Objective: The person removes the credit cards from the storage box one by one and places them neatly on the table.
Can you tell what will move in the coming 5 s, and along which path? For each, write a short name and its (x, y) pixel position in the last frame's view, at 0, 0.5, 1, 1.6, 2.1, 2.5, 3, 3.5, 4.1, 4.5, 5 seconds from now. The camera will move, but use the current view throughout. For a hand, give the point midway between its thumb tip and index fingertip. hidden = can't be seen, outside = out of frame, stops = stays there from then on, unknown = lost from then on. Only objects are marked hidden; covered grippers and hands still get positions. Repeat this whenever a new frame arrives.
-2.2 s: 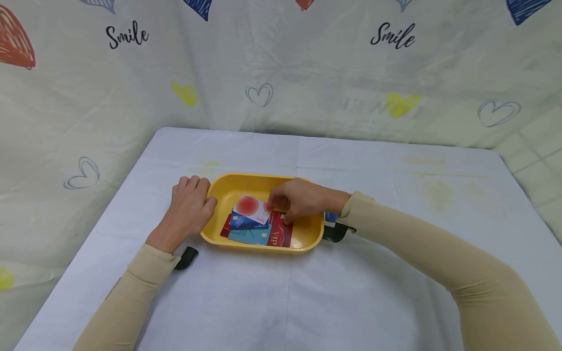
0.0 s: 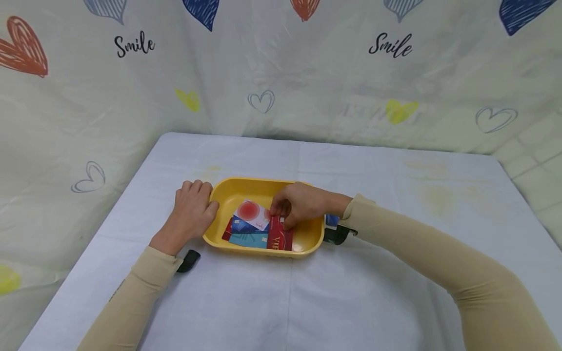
red VIP card: (280, 233) (278, 232) (277, 232) (275, 232) (272, 232) (270, 232) (268, 229) (274, 227) (282, 227) (287, 226) (296, 224)
right hand: (283, 222) (281, 221) (281, 221) (278, 224) (274, 225) (274, 224) (272, 220) (280, 217) (289, 215) (295, 214) (303, 211)

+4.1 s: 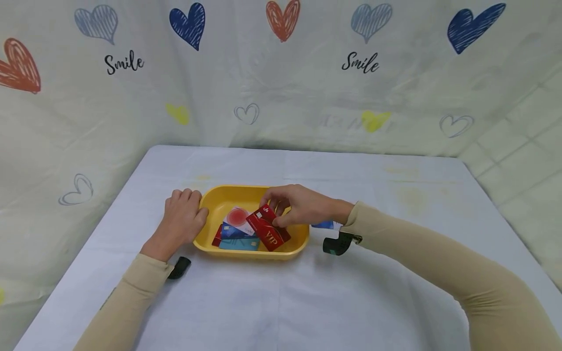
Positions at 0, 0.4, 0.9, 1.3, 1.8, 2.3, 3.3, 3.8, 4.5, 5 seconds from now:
red VIP card: (268, 227) (272, 227) (280, 224) (286, 221) (294, 218) (303, 215) (321, 213) (327, 212) (334, 211) (338, 212)
right hand: (274, 216) (279, 215) (287, 211) (292, 209) (300, 206) (310, 204) (331, 201) (337, 201) (345, 202) (349, 202)

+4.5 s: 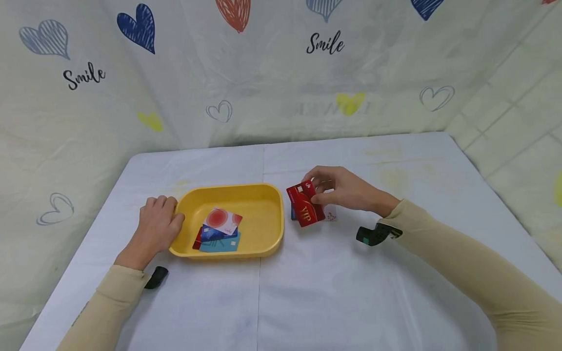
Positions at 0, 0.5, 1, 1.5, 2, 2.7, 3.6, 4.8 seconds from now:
red VIP card: (306, 203) (311, 203) (316, 202) (321, 202) (324, 199) (329, 199) (338, 197) (347, 199)
right hand: (316, 193) (321, 192) (327, 192) (332, 190) (336, 189) (340, 189) (350, 187) (359, 189)

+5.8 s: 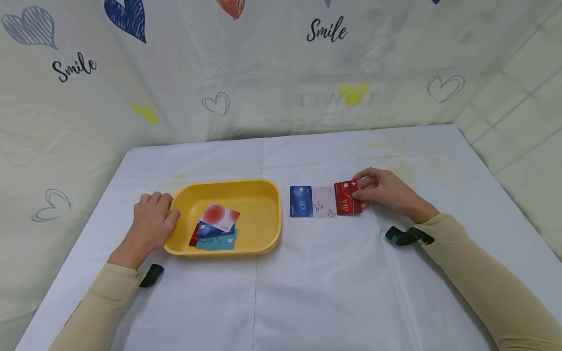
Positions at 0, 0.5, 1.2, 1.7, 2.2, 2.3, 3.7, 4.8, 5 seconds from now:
right hand: (361, 188) (360, 188) (362, 186) (368, 178) (365, 178) (365, 179) (331, 175) (285, 173) (277, 174)

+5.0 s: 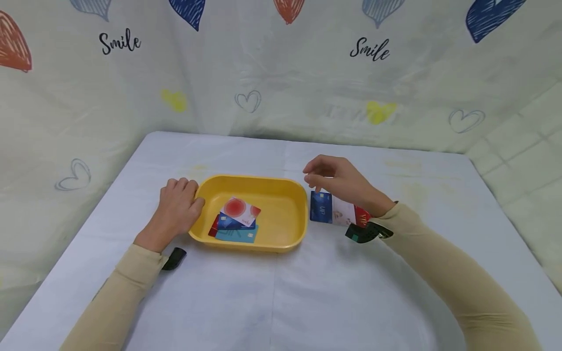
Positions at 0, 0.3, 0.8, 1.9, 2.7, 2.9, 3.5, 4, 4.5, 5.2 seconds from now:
right hand: (313, 176) (305, 175) (288, 171) (259, 167) (239, 178) (238, 181) (237, 191) (237, 201) (240, 208) (242, 211)

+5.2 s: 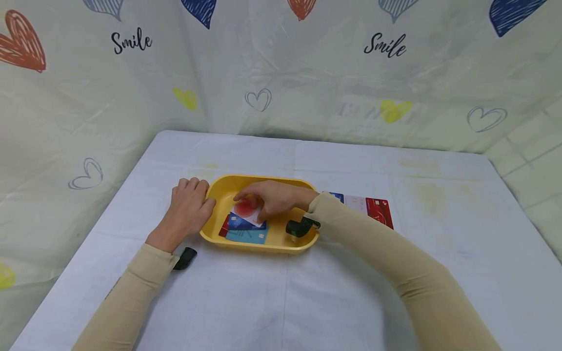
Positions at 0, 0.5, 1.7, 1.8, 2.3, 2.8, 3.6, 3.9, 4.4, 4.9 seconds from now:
white card with red circles: (249, 212) (249, 214) (251, 218) (250, 219) stops

